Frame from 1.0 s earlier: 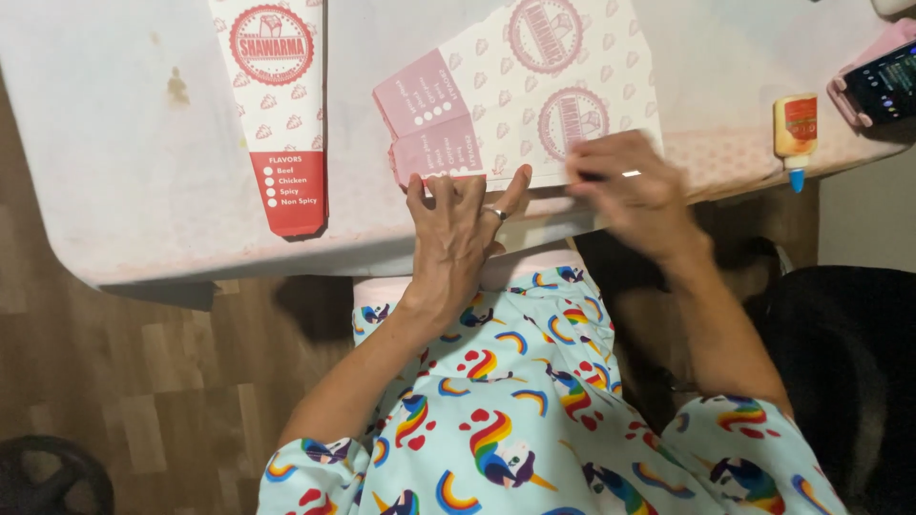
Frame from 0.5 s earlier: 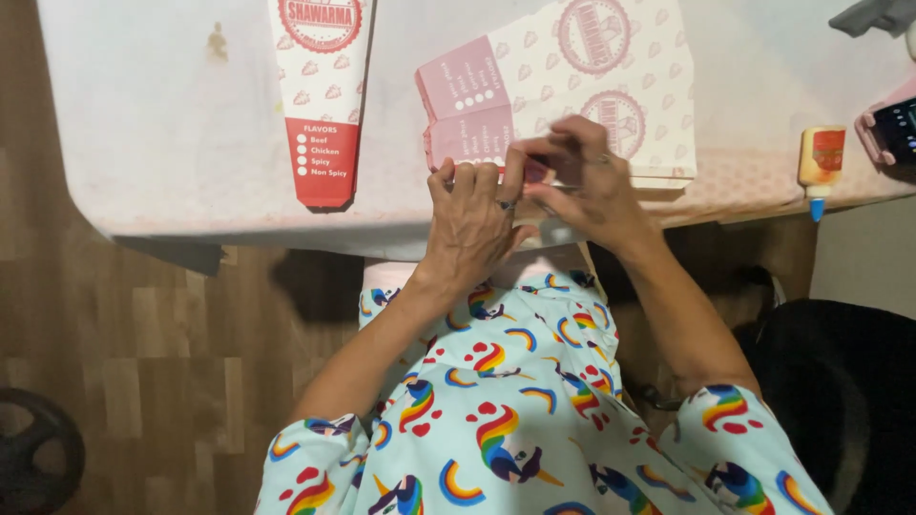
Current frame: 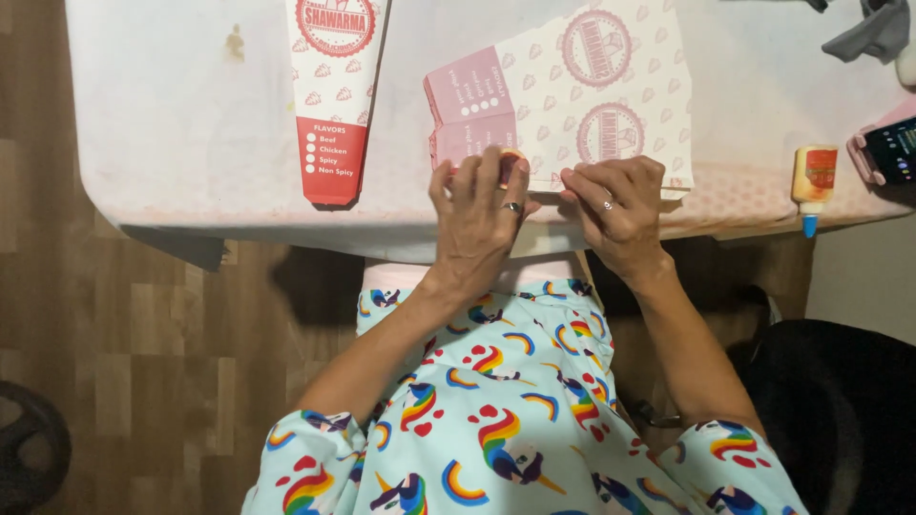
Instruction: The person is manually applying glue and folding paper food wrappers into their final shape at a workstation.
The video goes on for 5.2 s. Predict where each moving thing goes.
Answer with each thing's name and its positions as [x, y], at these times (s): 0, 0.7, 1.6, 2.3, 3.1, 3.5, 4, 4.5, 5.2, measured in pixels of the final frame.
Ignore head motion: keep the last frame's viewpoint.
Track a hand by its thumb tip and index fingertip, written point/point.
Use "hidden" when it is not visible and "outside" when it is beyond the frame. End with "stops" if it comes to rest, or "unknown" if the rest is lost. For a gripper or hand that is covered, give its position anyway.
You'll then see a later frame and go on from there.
small round cap with dark center: [510, 166] hidden [401, 143] stops
left hand: [536, 199]/[522, 163] [514, 169]/[508, 153] [474, 172]/[461, 183] [513, 206]/[513, 196] [512, 199]/[507, 180] [526, 198]/[515, 161] [524, 192]/[514, 160] [523, 195]/[511, 171] [487, 162]/[483, 169]
right hand: [559, 188]/[562, 174] [561, 184]/[564, 174] [562, 177]/[566, 177] [562, 177]/[567, 176] [555, 162]/[561, 164] [567, 40]/[574, 36] [582, 39]/[587, 33] [550, 165]/[564, 166] [578, 175]/[584, 177]

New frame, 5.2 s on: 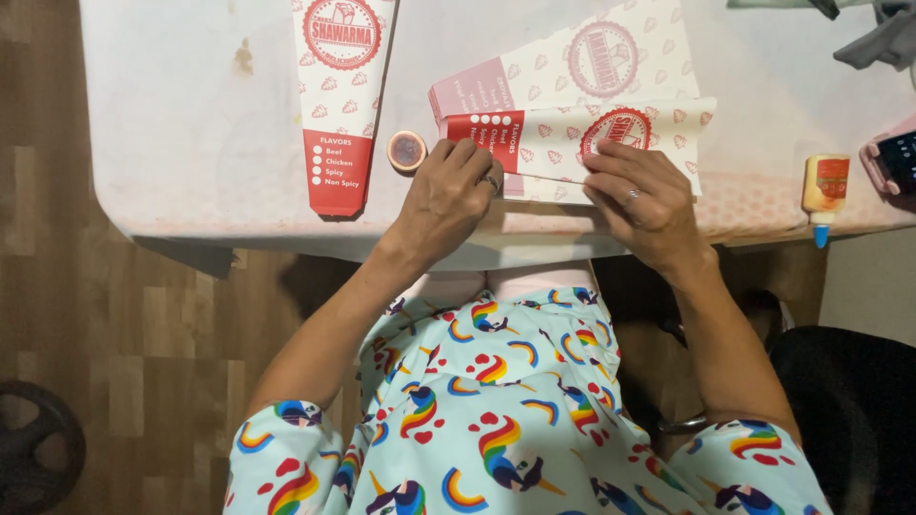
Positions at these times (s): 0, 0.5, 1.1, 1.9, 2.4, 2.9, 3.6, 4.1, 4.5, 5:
small round cap with dark center: [406, 150] [406, 150] [406, 150] [406, 150] hidden hidden hidden hidden [639, 187] hidden
left hand: [491, 170]/[487, 178] [488, 165]/[484, 175] [495, 163]/[495, 185] [556, 217]/[576, 174] [526, 206]/[533, 214] [529, 212]/[565, 193] [523, 202]/[578, 176] [510, 213]/[580, 180] [514, 214]/[582, 179] [526, 200]/[554, 159]
right hand: [583, 183]/[588, 185] [633, 189]/[639, 190] [641, 190]/[641, 185] [606, 194]/[617, 183] [383, 163]/[389, 159] [481, 141]/[472, 119] [613, 124]/[613, 101] [601, 113]/[596, 94] [637, 202]/[636, 187] [662, 201]/[669, 188]

